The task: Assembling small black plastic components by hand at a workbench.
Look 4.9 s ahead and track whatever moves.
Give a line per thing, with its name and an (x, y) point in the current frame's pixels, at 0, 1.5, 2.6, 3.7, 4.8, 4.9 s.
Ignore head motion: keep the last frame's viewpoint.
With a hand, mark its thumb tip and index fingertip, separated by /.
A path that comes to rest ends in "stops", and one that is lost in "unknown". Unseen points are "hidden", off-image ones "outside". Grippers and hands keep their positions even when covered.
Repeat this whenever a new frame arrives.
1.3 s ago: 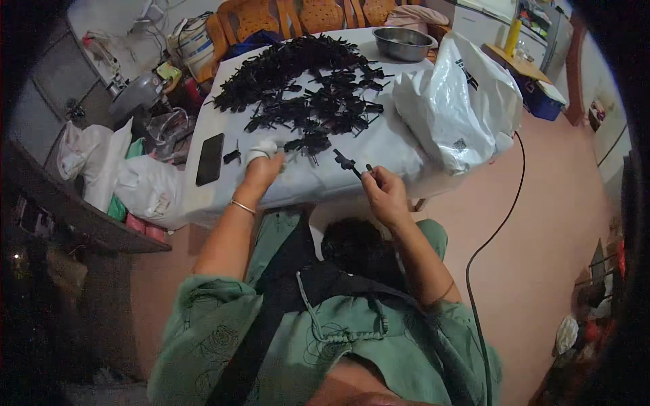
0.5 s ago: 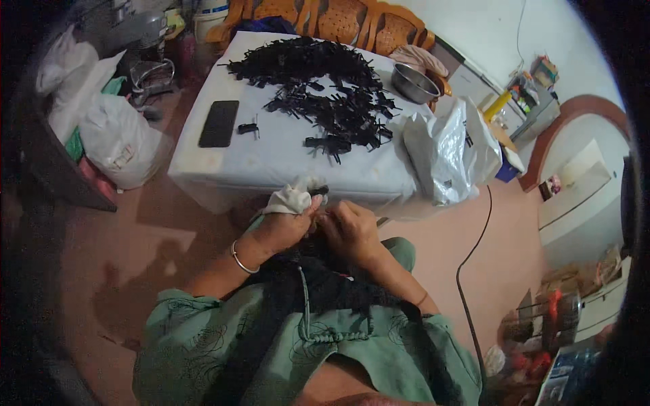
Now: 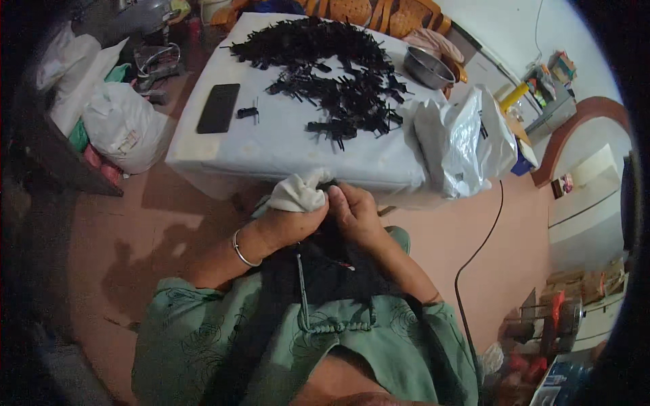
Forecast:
black plastic clip with pin: hidden hidden (328, 166) (340, 175) (335, 176) (332, 177)
left hand: (324, 192)/(332, 176) (335, 192)/(337, 178) (326, 177)/(330, 164) (339, 182)/(343, 172) (330, 184)/(337, 169) (330, 186)/(334, 171)
right hand: (330, 191)/(332, 200) (334, 185)/(328, 194) (337, 186)/(341, 175) (344, 175)/(345, 185) (341, 183)/(341, 187) (339, 184)/(339, 191)

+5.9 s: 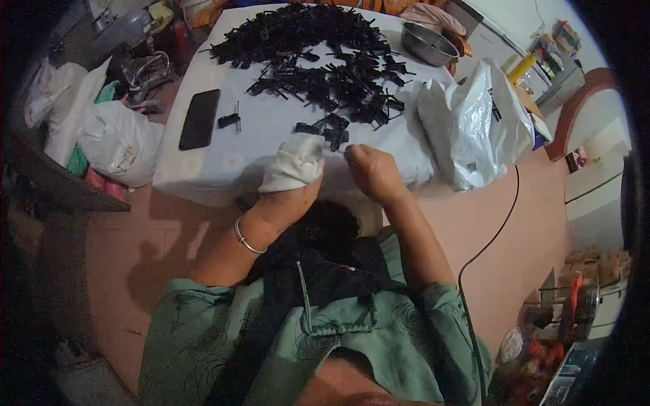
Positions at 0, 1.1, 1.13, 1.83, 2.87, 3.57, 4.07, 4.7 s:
black plastic clip with pin: hidden (334, 173) (334, 172) (318, 162) hidden hidden hidden hidden
left hand: (322, 170)/(321, 159) (334, 186)/(337, 169) (334, 184)/(336, 168) (325, 169)/(324, 151) (333, 189)/(336, 179) (322, 171)/(333, 170) (326, 189)/(330, 167) (328, 182)/(330, 165)
right hand: (353, 161)/(354, 155) (340, 177)/(343, 186) (341, 177)/(344, 187) (344, 188)/(341, 187) (343, 163)/(340, 169) (344, 186)/(337, 172) (337, 174)/(341, 185) (336, 180)/(330, 188)

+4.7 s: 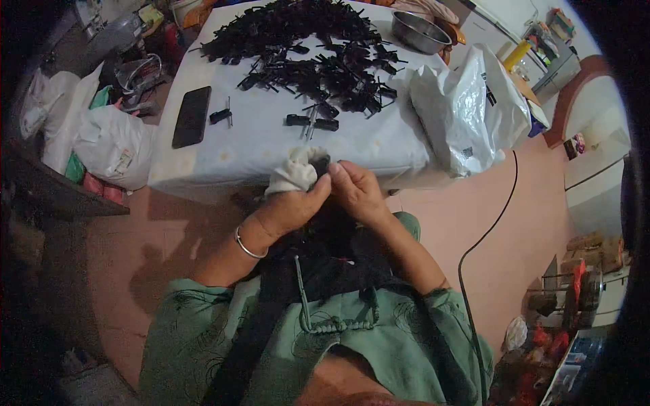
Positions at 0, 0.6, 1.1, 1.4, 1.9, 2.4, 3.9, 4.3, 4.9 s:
black plastic clip with pin: (321, 165) (331, 177) (327, 172) hidden hidden hidden hidden hidden hidden
black plastic clip with pin: (326, 125) (326, 125) (326, 125) (326, 125) (332, 151) (324, 161) (316, 160) (321, 165) (311, 162)
left hand: (321, 172)/(322, 156) (324, 186)/(333, 182) (329, 187)/(332, 172) (325, 184)/(326, 171) (311, 161)/(315, 149) (317, 171)/(321, 162) (316, 167)/(315, 149) (319, 176)/(324, 166) (315, 177)/(316, 164)
right hand: (330, 170)/(324, 179) (333, 183)/(338, 174) (329, 180)/(334, 189) (337, 163)/(339, 166) (343, 160)/(343, 145) (323, 181)/(331, 176) (335, 178)/(335, 173) (328, 172)/(334, 180) (315, 174)/(319, 189)

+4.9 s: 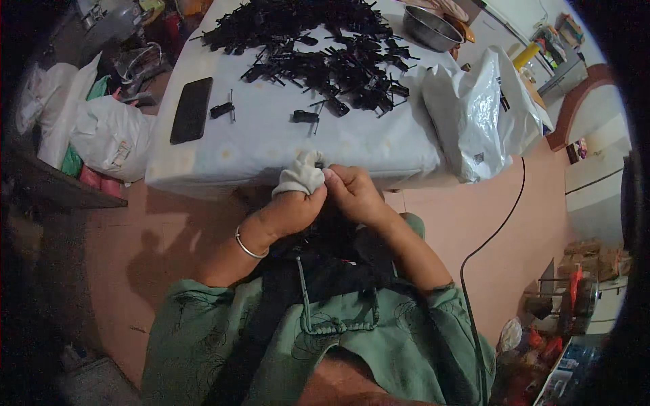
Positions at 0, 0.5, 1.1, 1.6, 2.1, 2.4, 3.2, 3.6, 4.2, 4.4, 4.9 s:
black plastic clip with pin: (305, 117) (305, 117) (339, 153) (341, 172) (333, 166) (336, 168) (332, 170) (334, 172) (335, 177) (336, 175) (329, 175)
left hand: (322, 179)/(324, 165) (315, 147)/(313, 130) (327, 165)/(333, 152) (340, 188)/(346, 168) (333, 177)/(338, 158) (335, 180)/(339, 162) (334, 178)/(335, 164) (334, 181)/(336, 166) (332, 187)/(337, 170) (334, 187)/(337, 168) (330, 185)/(333, 174)
right hand: (322, 176)/(326, 191) (352, 163)/(353, 180) (351, 151)/(346, 152) (342, 162)/(350, 167) (342, 170)/(344, 185) (338, 173)/(342, 184) (341, 176)/(342, 187) (345, 180)/(342, 192) (342, 181)/(335, 195) (344, 174)/(345, 183) (337, 183)/(337, 192)

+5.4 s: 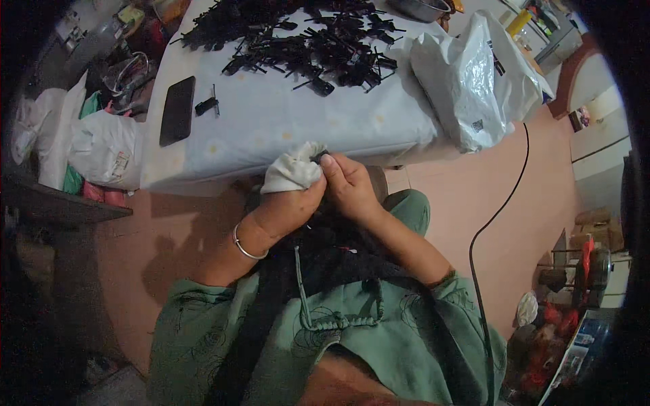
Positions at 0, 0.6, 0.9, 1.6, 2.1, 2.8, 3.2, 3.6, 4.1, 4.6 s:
black plastic clip with pin: (319, 156) (313, 154) (308, 149) (320, 158) hidden hidden hidden hidden hidden hidden
black plastic clip with pin: (206, 106) (206, 106) (206, 106) (206, 106) (206, 106) (271, 145) (326, 181) (328, 181) (341, 173) (333, 168)
left hand: (320, 167)/(320, 150) (314, 160)/(315, 150) (306, 154)/(310, 143) (321, 171)/(326, 157) (331, 169)/(327, 144) (322, 180)/(326, 169) (327, 183)/(328, 165) (336, 194)/(342, 175) (339, 191)/(344, 172) (332, 177)/(331, 157)
right hand: (324, 158)/(319, 174) (334, 158)/(327, 172) (333, 174)/(336, 165) (327, 165)/(331, 177) (344, 159)/(346, 176) (343, 141)/(339, 149) (328, 191)/(328, 183) (325, 199)/(320, 180) (335, 161)/(358, 146) (337, 171)/(338, 182)

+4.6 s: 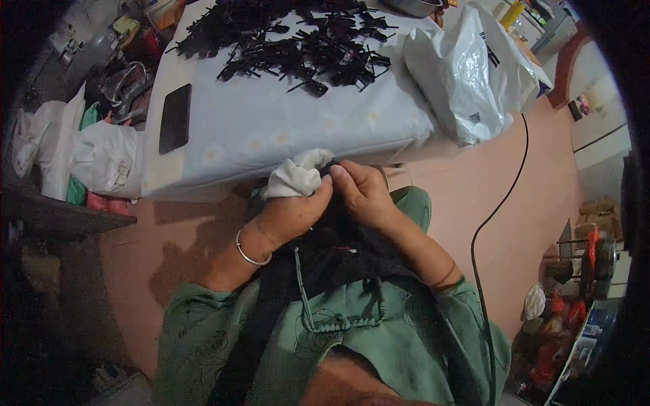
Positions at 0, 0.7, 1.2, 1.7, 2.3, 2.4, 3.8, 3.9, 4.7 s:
black plastic clip with pin: (328, 168) (307, 154) (314, 161) (309, 153) hidden hidden hidden hidden hidden
black plastic clip with pin: (315, 87) (315, 87) (315, 87) (315, 87) (318, 165) (319, 165) (294, 141) (296, 143) (318, 156)
left hand: (327, 177)/(326, 158) (312, 161)/(313, 147) (317, 171)/(321, 157) (315, 171)/(316, 156) (306, 166)/(309, 144) (316, 180)/(323, 158) (299, 148)/(301, 136) (300, 150)/(303, 137) (321, 171)/(324, 154)
right hand: (333, 171)/(334, 182) (336, 179)/(336, 176) (327, 170)/(332, 177) (316, 157)/(323, 166) (328, 169)/(328, 154) (329, 174)/(327, 158) (329, 169)/(329, 165) (329, 170)/(328, 166) (320, 164)/(321, 179)

